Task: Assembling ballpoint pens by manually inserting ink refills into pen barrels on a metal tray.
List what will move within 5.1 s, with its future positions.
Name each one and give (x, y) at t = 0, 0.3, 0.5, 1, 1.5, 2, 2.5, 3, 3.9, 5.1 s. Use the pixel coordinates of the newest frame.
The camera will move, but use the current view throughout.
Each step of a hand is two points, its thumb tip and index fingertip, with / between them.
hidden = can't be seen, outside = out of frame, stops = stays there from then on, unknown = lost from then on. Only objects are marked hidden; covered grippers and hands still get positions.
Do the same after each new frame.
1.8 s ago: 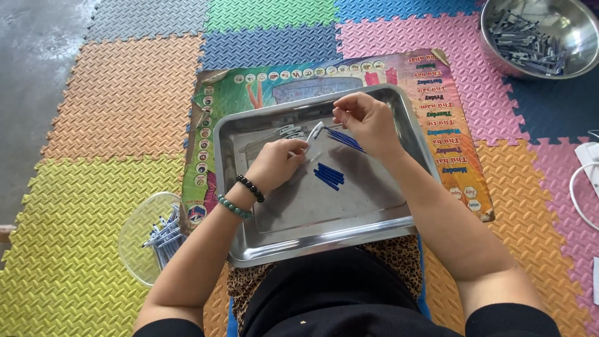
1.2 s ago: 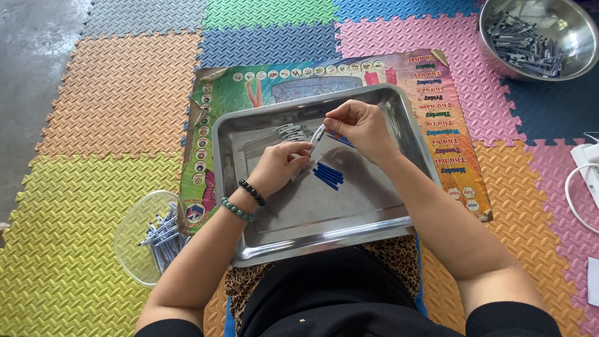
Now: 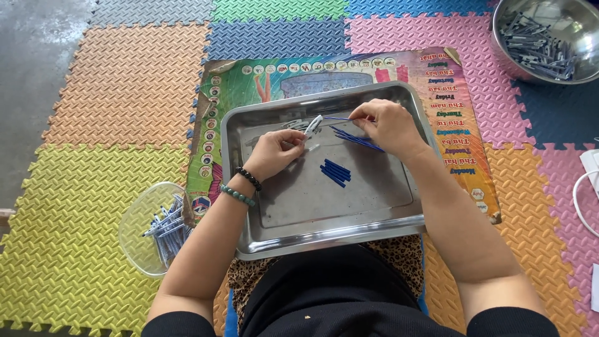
clear pen barrel with white clip: (309, 130) (312, 135) (315, 138) (303, 127) (310, 131) (316, 136) (315, 134) (316, 135) (317, 135) (161, 173)
short blue pen plunger: hidden hidden hidden (336, 166) (338, 117) (336, 123) (340, 117) (337, 121) (334, 124) hidden
left hand: (302, 150)/(305, 138) (301, 152)/(306, 142) (304, 154)/(309, 144) (303, 141)/(306, 128) (302, 150)/(306, 138) (304, 152)/(311, 139) (303, 148)/(311, 135) (304, 149)/(312, 136) (306, 149)/(313, 137) (161, 187)/(158, 179)
right hand: (356, 122)/(353, 120) (357, 111)/(355, 110) (347, 111)/(348, 109) (337, 167)/(340, 163) (343, 124)/(342, 119) (339, 120)/(339, 119) (348, 108)/(347, 109) (343, 115)/(340, 117) (337, 118)/(338, 130) (318, 133)/(320, 130)

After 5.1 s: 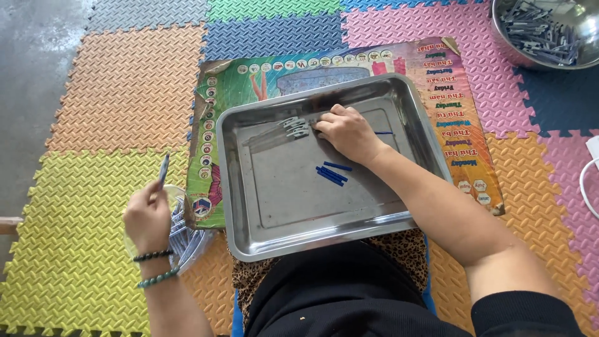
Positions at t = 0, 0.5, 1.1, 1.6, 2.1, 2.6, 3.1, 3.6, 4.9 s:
clear pen barrel with white clip: hidden hidden (290, 125) (306, 129) (309, 132) (301, 128) (306, 132) (310, 139) (283, 119)
thin blue ink refill: hidden hidden hidden hidden hidden (348, 135) (335, 118) (329, 128) hidden
left hand: (163, 190)/(160, 182) (218, 132)/(221, 120) (279, 139)/(283, 131) (297, 142)/(300, 133) (300, 146)/(303, 136) (297, 148)/(297, 138) (297, 150)/(299, 139) (300, 154)/(304, 144) (284, 125)/(276, 104)
right hand: (316, 131)/(318, 128) (327, 130)/(323, 121) (334, 113)/(331, 107) (334, 117)/(330, 113) (327, 123)/(322, 118) (358, 139)/(359, 135) (335, 117)/(333, 114) (329, 124)/(330, 121) (339, 173)/(335, 168)

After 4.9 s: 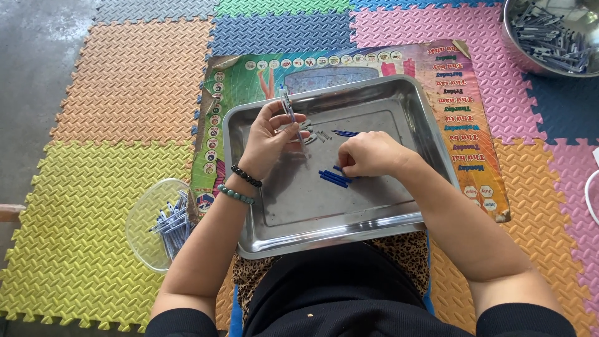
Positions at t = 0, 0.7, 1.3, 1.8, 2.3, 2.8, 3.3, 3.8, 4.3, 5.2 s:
clear pen barrel with white clip: (292, 117) (299, 125) (316, 143) (320, 135) (318, 128) (321, 134) (319, 136) (320, 133) (158, 173) hidden
short blue pen plunger: (343, 170) (349, 104) (339, 117) (344, 113) (339, 115) (337, 125) hidden hidden hidden hidden
left hand: (294, 123)/(286, 102) (302, 139)/(289, 93) (315, 154)/(322, 124) (312, 146)/(321, 130) (307, 138)/(316, 127) (311, 143)/(319, 135) (309, 143)/(318, 138) (308, 142)/(317, 134) (161, 181)/(160, 178) (294, 138)/(298, 132)
right hand: (348, 173)/(344, 168) (346, 109)/(351, 100) (342, 106)/(341, 111) (341, 111)/(346, 104) (345, 111)/(339, 109) (338, 121)/(334, 125) (340, 125)/(335, 125) (335, 118)/(340, 132) (331, 130)/(333, 129) (339, 118)/(335, 114)

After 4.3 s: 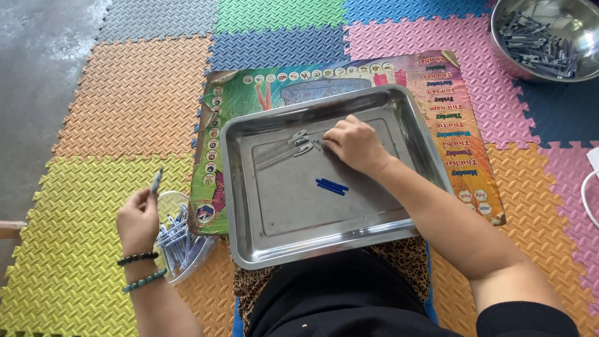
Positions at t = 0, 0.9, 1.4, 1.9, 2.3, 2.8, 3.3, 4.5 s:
clear pen barrel with white clip: hidden (299, 142) (309, 143) (314, 167) (301, 152) (318, 156) (315, 154) (321, 156)
thin blue ink refill: hidden hidden hidden (352, 146) (364, 139) (353, 117) (347, 126) (334, 140)
left hand: (157, 194)/(156, 191) (288, 149)/(293, 143) (298, 150)/(303, 145) (312, 171)/(319, 164) (298, 156)/(301, 147) (316, 163)/(320, 148) (310, 164)/(317, 150) (313, 169)/(321, 153)
right hand: (325, 140)/(326, 139) (332, 129)/(329, 125) (326, 136)/(323, 130) (362, 148)/(363, 145) (373, 145)/(374, 145) (370, 109)/(372, 106) (356, 116)/(360, 116) (335, 137)/(338, 131)

